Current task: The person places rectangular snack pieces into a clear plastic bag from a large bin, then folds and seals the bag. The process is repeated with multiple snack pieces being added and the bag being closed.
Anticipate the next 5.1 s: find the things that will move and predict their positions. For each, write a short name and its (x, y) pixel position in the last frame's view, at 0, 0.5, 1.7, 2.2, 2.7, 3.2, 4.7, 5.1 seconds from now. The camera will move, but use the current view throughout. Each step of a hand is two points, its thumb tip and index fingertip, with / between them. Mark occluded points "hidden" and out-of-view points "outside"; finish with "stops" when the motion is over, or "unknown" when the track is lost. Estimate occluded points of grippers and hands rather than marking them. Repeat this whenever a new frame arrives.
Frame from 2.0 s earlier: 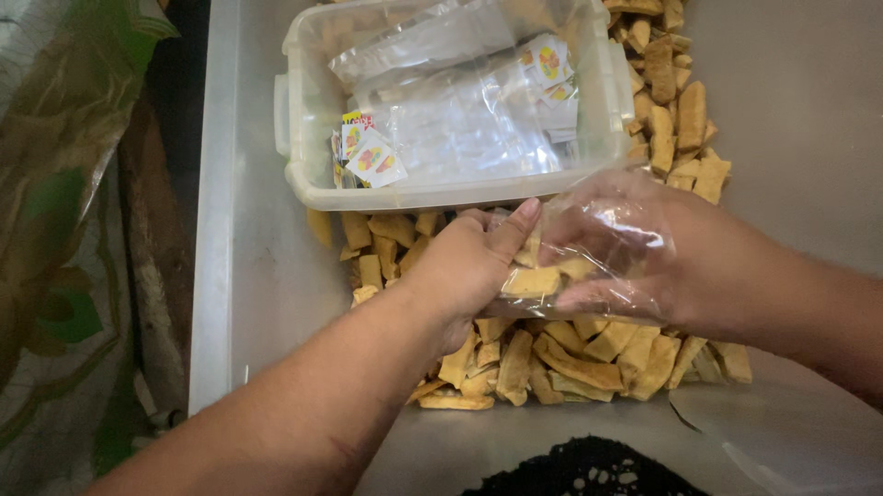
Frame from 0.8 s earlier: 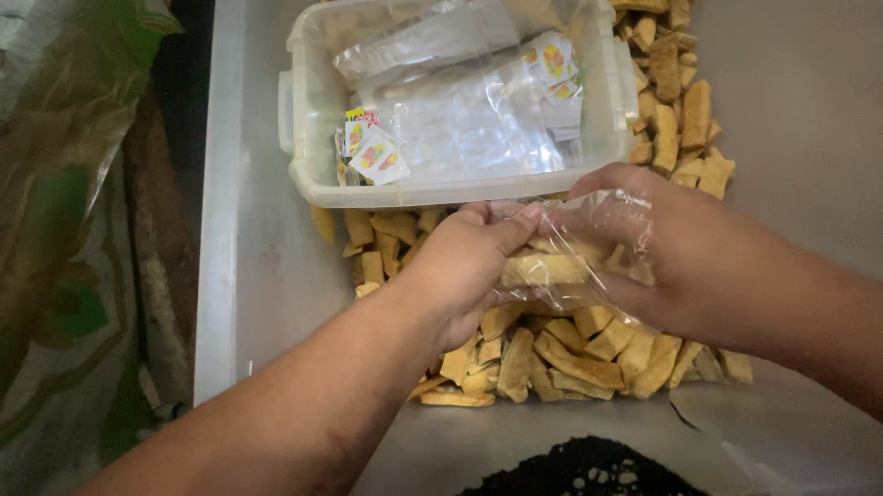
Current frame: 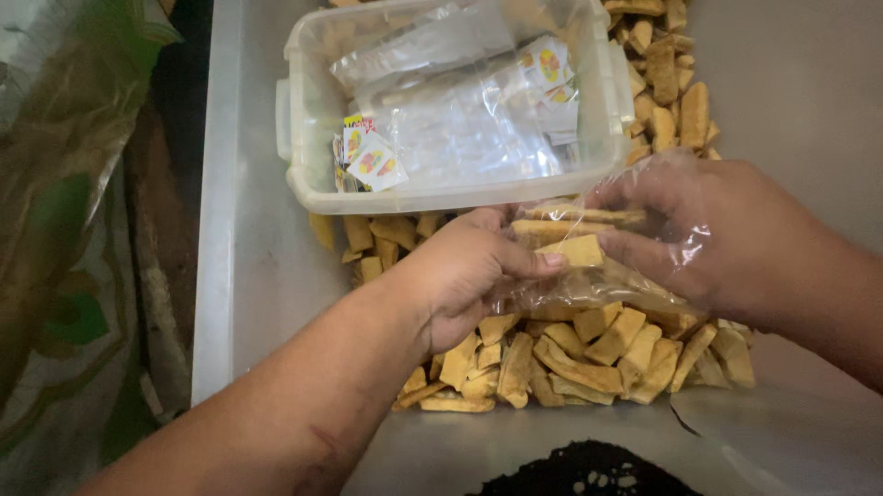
clear plastic bag: (596, 248) (594, 249) (586, 281) (593, 264) (593, 269) (595, 306) (614, 259) (599, 288)
bunch of three yellow snack sticks: (568, 237) (566, 236) (553, 307) (568, 273) (556, 275) (552, 330) (548, 278) (548, 310)
left hand: (558, 259)/(564, 208) (563, 268)/(563, 204) (524, 223)/(530, 232) (549, 229)/(571, 247) (539, 215)/(558, 243) (557, 260)/(561, 266) (547, 208)/(573, 232) (551, 241)/(563, 253)
right hand: (596, 248)/(603, 204) (614, 246)/(612, 216) (587, 336)/(548, 279) (604, 296)/(584, 241) (589, 308)/(563, 248) (607, 353)/(558, 301) (596, 283)/(567, 244) (614, 317)/(590, 290)

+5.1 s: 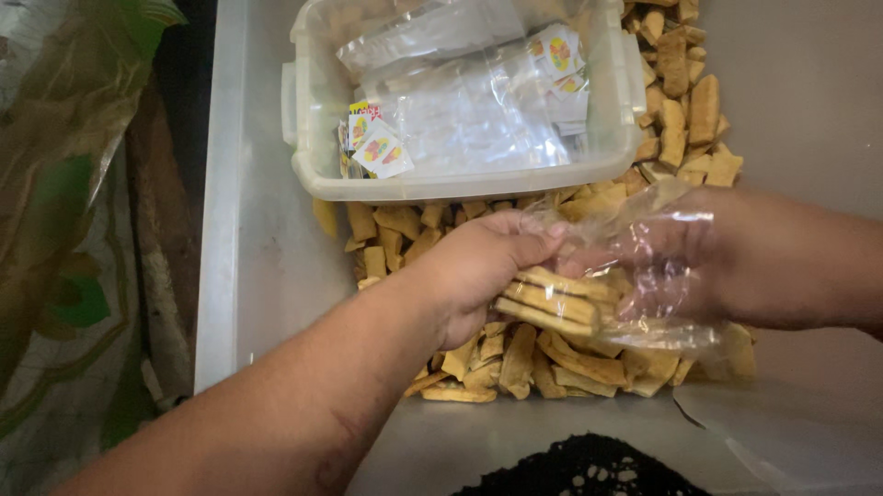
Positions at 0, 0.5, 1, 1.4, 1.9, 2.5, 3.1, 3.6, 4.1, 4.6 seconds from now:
clear plastic bag: (607, 278) (592, 284) (581, 292) (579, 303) (573, 283) (601, 249) (602, 263) (591, 297) (566, 276) (573, 277)
bunch of three yellow snack sticks: (555, 300) (542, 308) (534, 310) (534, 328) (540, 307) (562, 266) (546, 279) (544, 324) (527, 303) (524, 299)
left hand: (560, 231)/(572, 243) (549, 239)/(555, 246) (532, 226)/(551, 248) (530, 246)/(539, 253) (520, 211)/(545, 239) (553, 214)/(571, 240) (544, 216)/(563, 240) (553, 259)/(551, 282) (526, 233)/(537, 258) (514, 228)/(528, 253)
right hand: (621, 308)/(597, 281) (610, 327)/(578, 284) (571, 354)/(532, 284) (582, 354)/(537, 300) (577, 301)/(545, 282) (589, 260)/(571, 253) (626, 277)/(613, 259) (670, 297)/(633, 299) (617, 320)/(600, 305) (667, 242)/(672, 237)

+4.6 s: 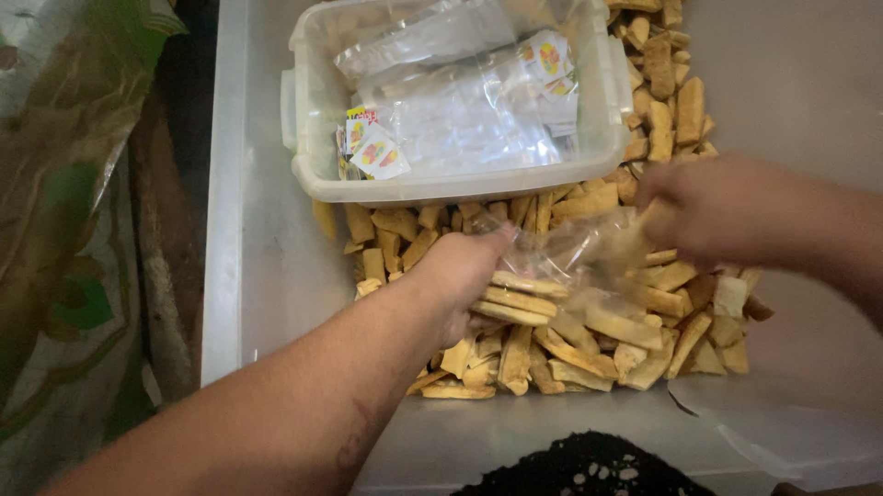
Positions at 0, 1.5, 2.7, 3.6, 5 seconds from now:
clear plastic bag: (566, 276) (590, 243) (583, 266) (566, 301) (582, 252)
bunch of three yellow snack sticks: (519, 299) (550, 272) (538, 290) (536, 330) (542, 282)
yellow rectangular snack piece: (646, 227) (597, 195) (557, 256) (550, 298) (565, 250)
left hand: (507, 230)/(521, 254) (537, 199)/(559, 237) (537, 212)/(556, 249) (528, 258)/(539, 265) (549, 225)/(563, 246)
right hand: (655, 239)/(659, 234) (611, 209)/(618, 206) (581, 295)/(550, 246) (564, 313)/(536, 294) (587, 260)/(598, 273)

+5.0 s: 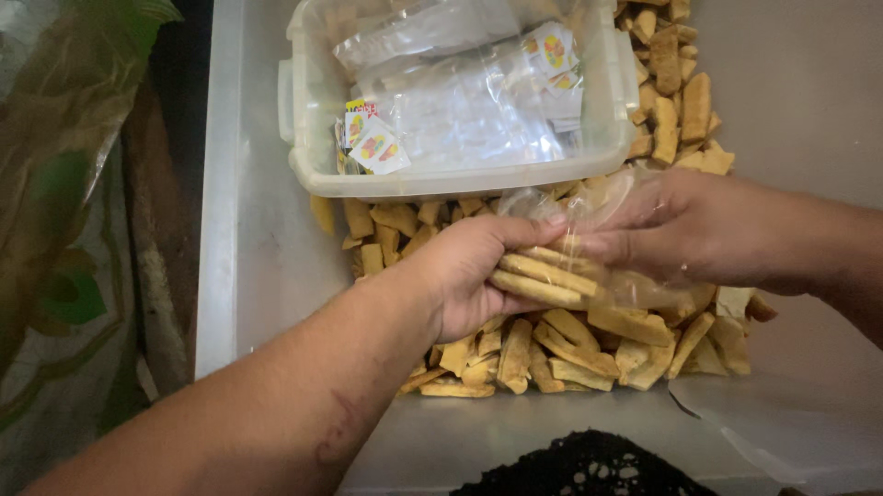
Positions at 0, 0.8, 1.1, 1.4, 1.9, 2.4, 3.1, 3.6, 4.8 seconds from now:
clear plastic bag: (586, 248) (569, 234) (570, 252) (569, 255) (571, 256) (567, 255) (555, 250) (564, 248) (602, 251)
bunch of three yellow snack sticks: (545, 278) (527, 260) (532, 268) (529, 272) (532, 271) (529, 270) (514, 270) (518, 265) (561, 290)
yellow rectangular snack piece: (568, 245) (549, 225) (556, 237) (554, 241) (554, 241) (552, 241) (537, 240) (536, 234) (573, 249)
yellow rectangular snack piece: hidden hidden hidden hidden hidden hidden (633, 237) (636, 222) (602, 223)
left hand: (553, 220)/(567, 242) (533, 204)/(542, 222) (539, 207)/(544, 216) (542, 213)/(545, 223) (542, 211)/(543, 225) (541, 212)/(546, 222) (524, 214)/(528, 223) (519, 205)/(524, 216) (552, 220)/(577, 233)
right hand: (591, 257)/(602, 269) (624, 212)/(619, 227) (634, 359)/(585, 294) (660, 381)/(626, 324) (633, 365)/(630, 359) (572, 380)/(520, 374) (637, 241)/(644, 245) (669, 215)/(678, 222) (631, 234)/(604, 222)

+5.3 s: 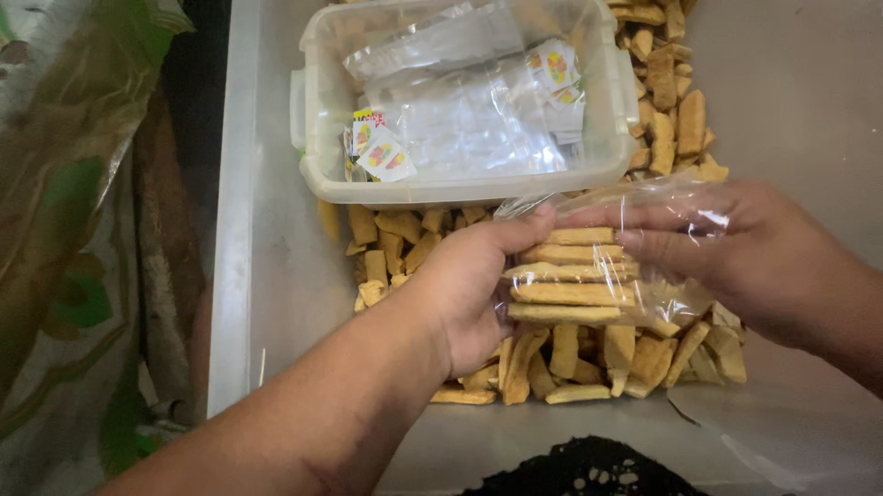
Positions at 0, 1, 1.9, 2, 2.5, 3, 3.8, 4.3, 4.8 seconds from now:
clear plastic bag: (610, 256) (607, 272) (604, 269) (601, 271) (595, 271) (582, 257) (585, 251) (594, 251) (613, 256)
bunch of three yellow snack sticks: (570, 293) (555, 306) (554, 302) (552, 302) (547, 304) (534, 295) (542, 284) (544, 285) (574, 296)
yellow rectangular snack piece: (571, 255) (555, 268) (554, 263) (552, 265) (547, 269) (532, 260) (536, 249) (540, 250) (581, 256)
yellow rectangular snack piece: (577, 236) (555, 251) (553, 246) (549, 250) (546, 252) (530, 243) (529, 234) (535, 233) (583, 238)
yellow rectangular snack piece: hidden hidden hidden hidden hidden (678, 197) (658, 197) (653, 227) (598, 212)
left hand: (542, 214)/(572, 232) (520, 195)/(557, 239) (518, 199)/(541, 238) (517, 202)/(539, 240) (510, 205)/(535, 245) (487, 203)/(522, 228) (480, 200)/(519, 225) (485, 205)/(531, 226) (562, 219)/(584, 236)
right hand: (631, 237)/(603, 224) (701, 353)/(692, 338) (685, 392)/(637, 360) (690, 391)/(658, 371) (663, 390)/(648, 391) (721, 192)/(692, 181) (714, 185)/(707, 172) (709, 204)/(712, 201) (662, 215)/(652, 196)

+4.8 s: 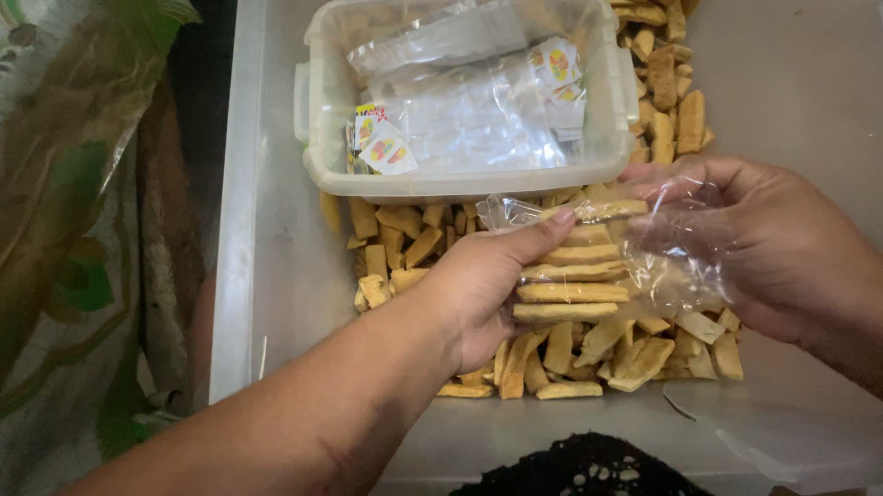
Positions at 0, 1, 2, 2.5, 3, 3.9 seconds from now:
clear plastic bag: (610, 254) (606, 246) (621, 256) (612, 252) (605, 287) (583, 264)
bunch of three yellow snack sticks: (571, 292) (576, 289) (589, 311) (578, 303) (560, 329) (550, 309)
yellow rectangular snack piece: (578, 254) (582, 248) (599, 271) (582, 262) (571, 294) (556, 274)
yellow rectangular snack piece: (581, 236) (586, 228) (608, 250) (585, 243) (574, 278) (556, 257)
yellow rectangular snack piece: (596, 211) (573, 199) (574, 209) (552, 204) (555, 227) (531, 216)
left hand: (560, 216)/(581, 234) (568, 204)/(591, 215) (593, 229)/(615, 231) (575, 205)/(598, 220) (576, 228)/(592, 249) (552, 216)/(561, 232)
right hand: (659, 214)/(649, 195) (640, 216)/(626, 204) (634, 228)/(631, 219) (631, 231)/(621, 226) (637, 291)/(593, 270) (709, 381)/(660, 364)

